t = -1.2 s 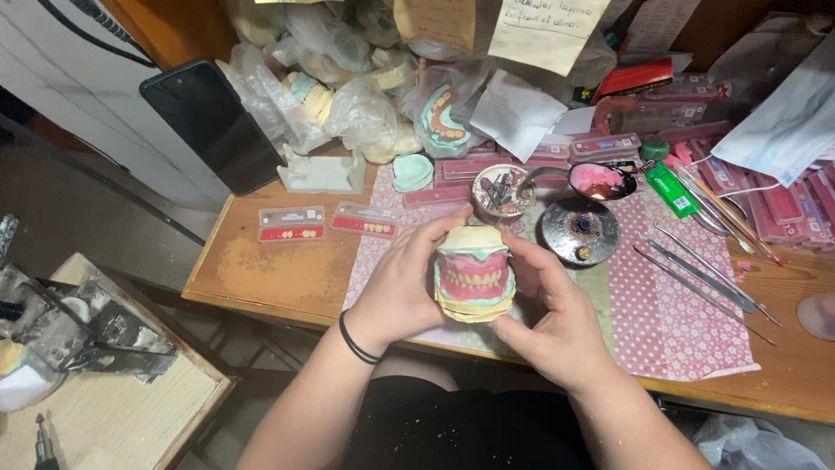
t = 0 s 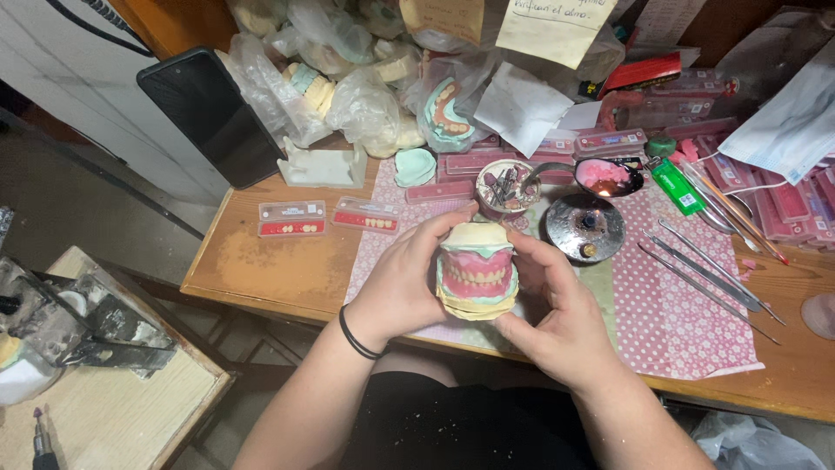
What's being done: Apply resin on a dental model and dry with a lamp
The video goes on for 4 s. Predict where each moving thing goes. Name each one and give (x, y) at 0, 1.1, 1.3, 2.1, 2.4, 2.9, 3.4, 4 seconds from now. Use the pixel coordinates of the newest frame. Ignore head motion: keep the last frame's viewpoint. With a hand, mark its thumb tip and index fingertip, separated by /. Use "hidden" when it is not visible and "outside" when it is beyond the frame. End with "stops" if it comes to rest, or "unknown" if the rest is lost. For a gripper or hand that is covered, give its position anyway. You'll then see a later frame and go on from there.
left hand: (483, 307)/(471, 218) (484, 307)/(472, 216) (483, 307)/(470, 218) (437, 253)/(468, 222) (453, 236)/(482, 223) (474, 229)/(479, 219) (474, 231)/(471, 223) (444, 246)/(457, 192)
right hand: (490, 311)/(512, 240) (492, 311)/(512, 239) (492, 312)/(511, 239) (498, 313)/(511, 235) (503, 325)/(512, 237) (493, 325)/(524, 226) (480, 338)/(511, 235) (472, 336)/(504, 252)

